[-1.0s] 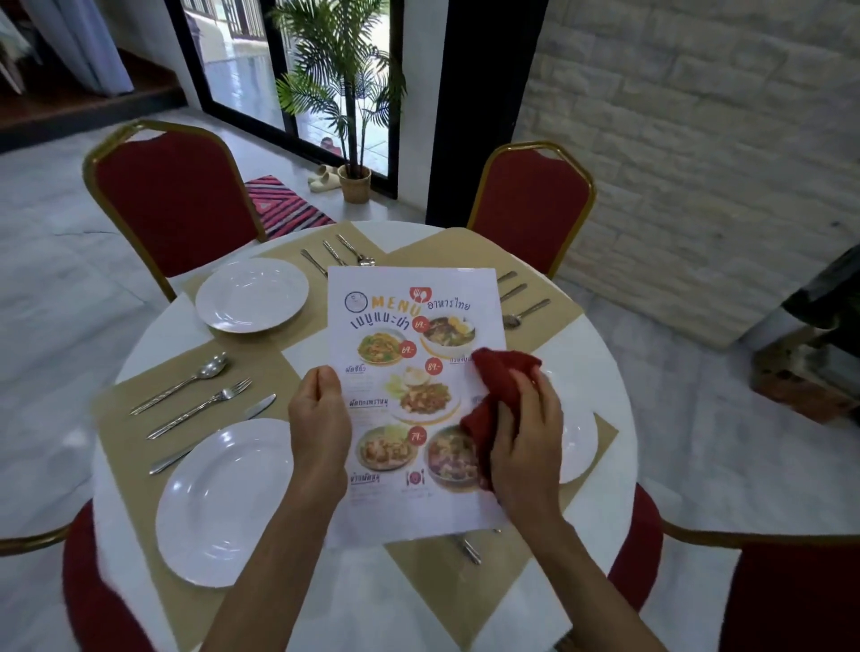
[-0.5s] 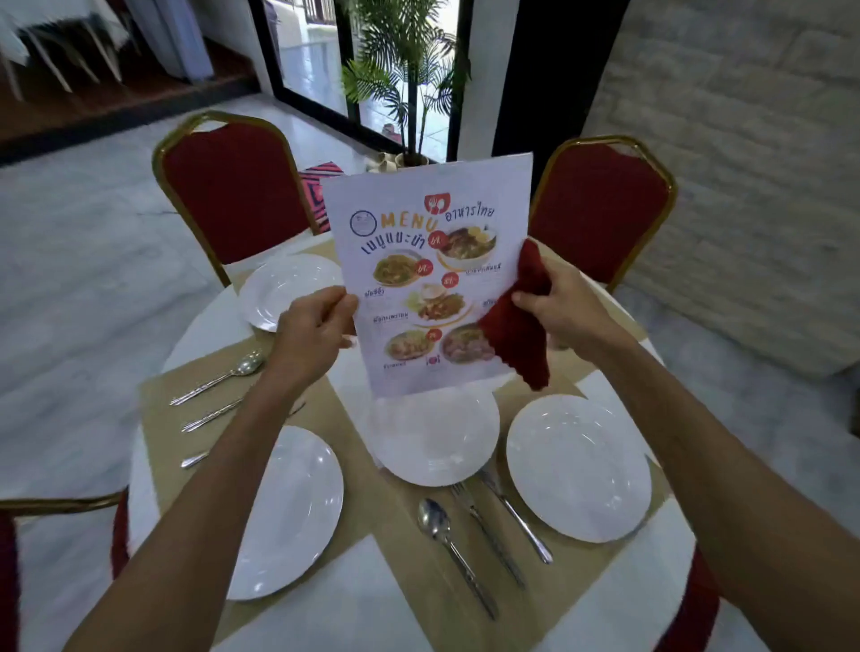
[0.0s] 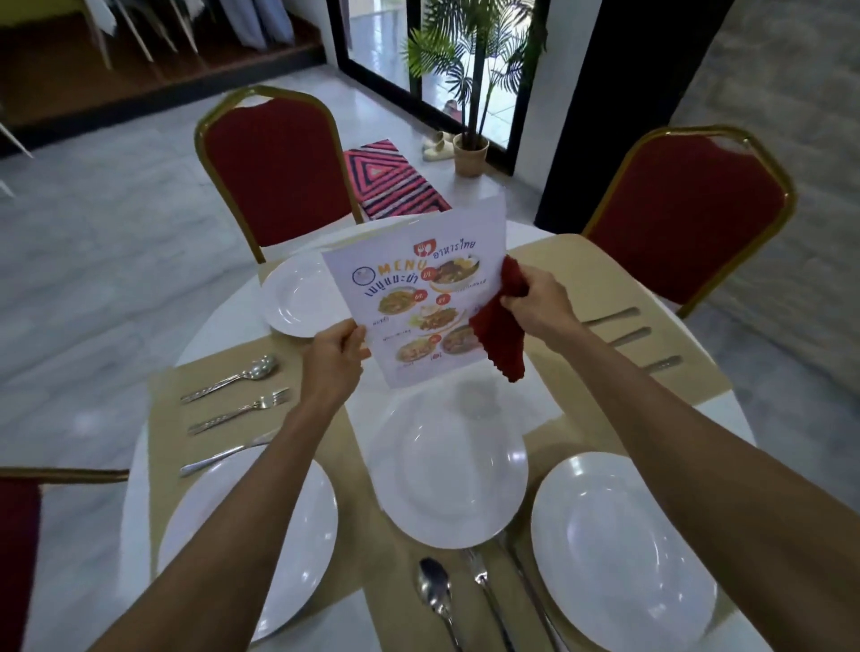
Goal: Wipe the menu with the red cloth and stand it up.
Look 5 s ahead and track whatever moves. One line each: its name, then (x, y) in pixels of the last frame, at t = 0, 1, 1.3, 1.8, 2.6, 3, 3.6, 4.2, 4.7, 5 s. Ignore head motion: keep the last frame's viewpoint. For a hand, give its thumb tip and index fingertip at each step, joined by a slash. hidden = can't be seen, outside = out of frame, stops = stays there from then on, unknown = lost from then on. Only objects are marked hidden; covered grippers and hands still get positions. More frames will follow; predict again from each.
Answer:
Thai food menu in clear stand: (426, 298) (431, 320) stops
red cloth: (503, 323) (512, 342) (511, 342) (509, 348) (518, 443) (525, 486) (679, 465) (643, 295) (606, 279) (610, 279)
white round plate: (447, 467) (447, 467) (447, 467) (447, 467) (445, 457) (443, 491) (589, 445) (588, 287) (559, 268) (560, 268)
left hand: (359, 326)/(374, 328) (364, 346)/(378, 347) (365, 345)/(380, 341) (366, 352)/(377, 355) (366, 443)/(376, 442) (350, 454)/(372, 443) (504, 431)/(528, 430) (540, 309)/(538, 297) (515, 282)/(509, 270) (515, 283)/(513, 275)
right hand: (513, 301)/(496, 283) (510, 315)/(495, 302) (514, 316)/(500, 300) (518, 319)/(507, 306) (511, 413)/(518, 407) (515, 444)/(526, 429) (685, 446)/(701, 417) (649, 285)/(657, 270) (612, 269)/(617, 257) (617, 265)/(624, 258)

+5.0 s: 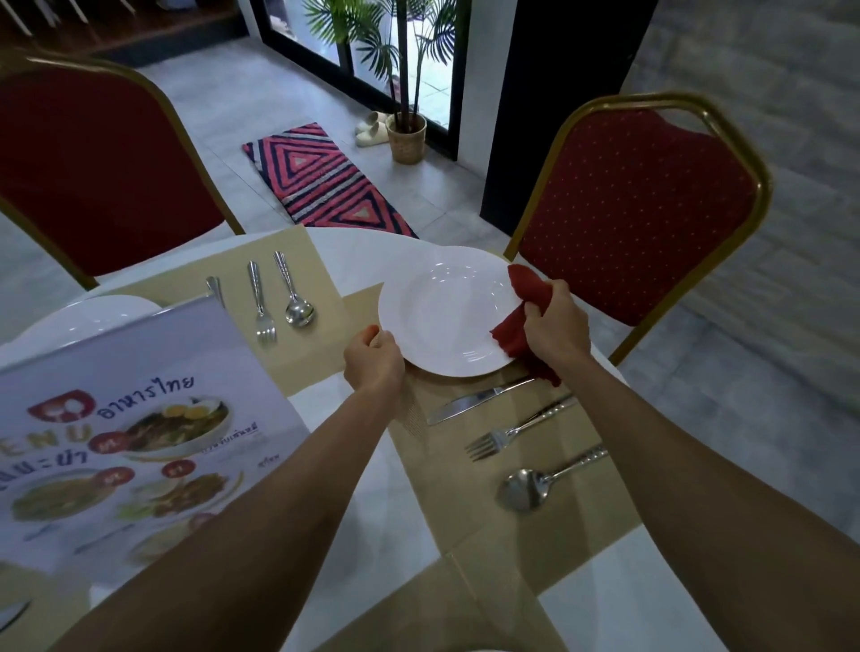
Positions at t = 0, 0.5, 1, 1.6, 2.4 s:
red cloth: (524, 323) (512, 441) outside outside outside
left hand: (382, 339)/(385, 324) (432, 425)/(440, 424) outside outside outside
right hand: (531, 303)/(542, 290) (514, 401)/(515, 378) outside outside outside

